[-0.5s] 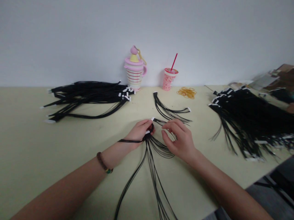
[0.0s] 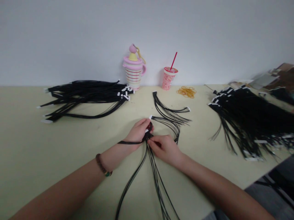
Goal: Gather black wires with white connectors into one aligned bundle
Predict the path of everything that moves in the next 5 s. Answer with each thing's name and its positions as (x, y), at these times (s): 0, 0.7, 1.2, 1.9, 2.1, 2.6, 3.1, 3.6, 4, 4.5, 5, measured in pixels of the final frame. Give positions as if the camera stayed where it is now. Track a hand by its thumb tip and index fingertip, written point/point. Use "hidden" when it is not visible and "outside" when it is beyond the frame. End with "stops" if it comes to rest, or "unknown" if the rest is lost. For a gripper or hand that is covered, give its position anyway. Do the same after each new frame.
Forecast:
black wire harness with white connectors: (150, 139) (151, 139) (154, 137) (151, 141) (150, 142) (150, 143) (150, 143) (150, 143) (151, 145) (148, 142) (148, 140)
left hand: (152, 120)/(152, 126) (153, 120)/(153, 127) (153, 120)/(153, 126) (153, 121)/(154, 127) (154, 121)/(154, 128) (154, 122)/(155, 128) (154, 122)/(154, 128) (155, 122)/(154, 128) (158, 125)/(156, 132) (153, 121)/(153, 126) (153, 120)/(151, 126)
right hand: (152, 142)/(155, 150) (158, 142)/(157, 143) (186, 121)/(181, 119) (179, 118)/(177, 122) (162, 132)/(162, 138) (164, 131)/(162, 136) (164, 131)/(162, 136) (164, 130)/(162, 135) (162, 131)/(163, 137) (165, 132)/(162, 129) (151, 145)/(154, 154)

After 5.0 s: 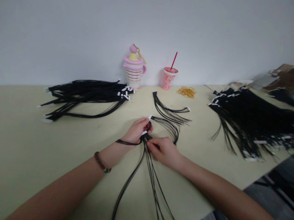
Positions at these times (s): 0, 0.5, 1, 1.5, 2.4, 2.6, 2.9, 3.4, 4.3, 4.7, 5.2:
black wire harness with white connectors: (147, 140) (148, 140) (148, 140) (148, 142) (147, 142) (147, 142) (147, 142) (147, 142) (147, 142) (147, 142) (150, 148)
left hand: (152, 120)/(151, 126) (151, 120)/(151, 125) (150, 120)/(151, 126) (151, 121)/(152, 127) (151, 121)/(153, 127) (151, 121)/(152, 127) (151, 121)/(152, 127) (151, 121)/(152, 127) (151, 121)/(152, 127) (151, 121)/(152, 127) (158, 126)/(155, 134)
right hand: (150, 144)/(153, 153) (151, 144)/(151, 149) (199, 115)/(193, 120) (175, 121)/(174, 126) (163, 134)/(165, 140) (164, 134)/(165, 139) (164, 134)/(165, 139) (164, 134)/(164, 139) (163, 135)/(164, 140) (162, 135)/(163, 139) (161, 133)/(162, 138)

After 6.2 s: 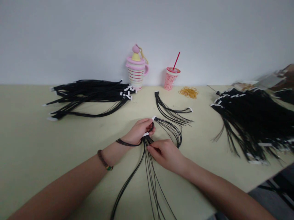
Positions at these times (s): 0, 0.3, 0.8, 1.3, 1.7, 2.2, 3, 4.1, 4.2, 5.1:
right hand: (150, 148)/(156, 156) (151, 148)/(156, 155) (156, 148)/(159, 153) (159, 155)/(161, 158) (152, 149)/(158, 158) (152, 144)/(154, 151) (215, 102)/(214, 100) (162, 130)/(162, 135) (162, 130)/(161, 134) (162, 129)/(161, 127)

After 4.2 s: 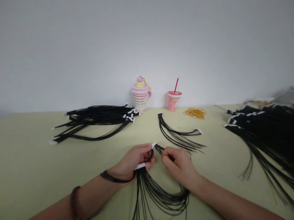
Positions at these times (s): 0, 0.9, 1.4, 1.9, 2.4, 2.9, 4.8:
black wire harness with white connectors: (146, 176) (148, 177) (145, 175) (145, 174) (146, 174) (146, 174) (120, 149)
left hand: (155, 146)/(155, 154) (156, 147)/(155, 155) (152, 144)/(149, 152) (150, 143)/(151, 152) stops
right hand: (165, 157)/(165, 164) (165, 155)/(163, 153) (151, 193)/(160, 207) (181, 148)/(176, 151) (194, 121)/(190, 120) (178, 214)/(148, 211) (195, 133)/(190, 127)

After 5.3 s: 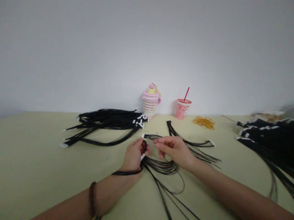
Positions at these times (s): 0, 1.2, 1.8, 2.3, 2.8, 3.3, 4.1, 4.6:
black wire harness with white connectors: (148, 163) (145, 180) (146, 181) (147, 182) (143, 180) (143, 178) (146, 180) (145, 179)
left hand: (143, 138)/(144, 143) (150, 148)/(148, 158) (149, 148)/(147, 158) (152, 148)/(150, 160) (148, 147)/(146, 156) stops
right hand: (156, 146)/(154, 148) (158, 158)/(158, 161) (159, 155)/(159, 158) (159, 154)/(159, 158) (156, 198)/(153, 201) (148, 184)/(158, 194) (172, 155)/(164, 159) (192, 112)/(189, 111)

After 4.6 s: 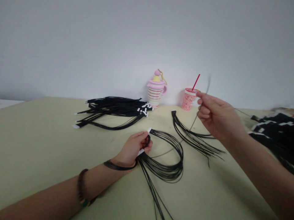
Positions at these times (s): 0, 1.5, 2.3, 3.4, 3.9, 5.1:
left hand: (151, 133)/(148, 141) (153, 134)/(151, 144) (155, 136)/(154, 146) (151, 133)/(147, 141) stops
right hand: (199, 99)/(196, 98) (163, 146)/(164, 152) (160, 145)/(162, 150) (152, 169)/(153, 179) (153, 171)/(153, 176) (165, 149)/(164, 153)

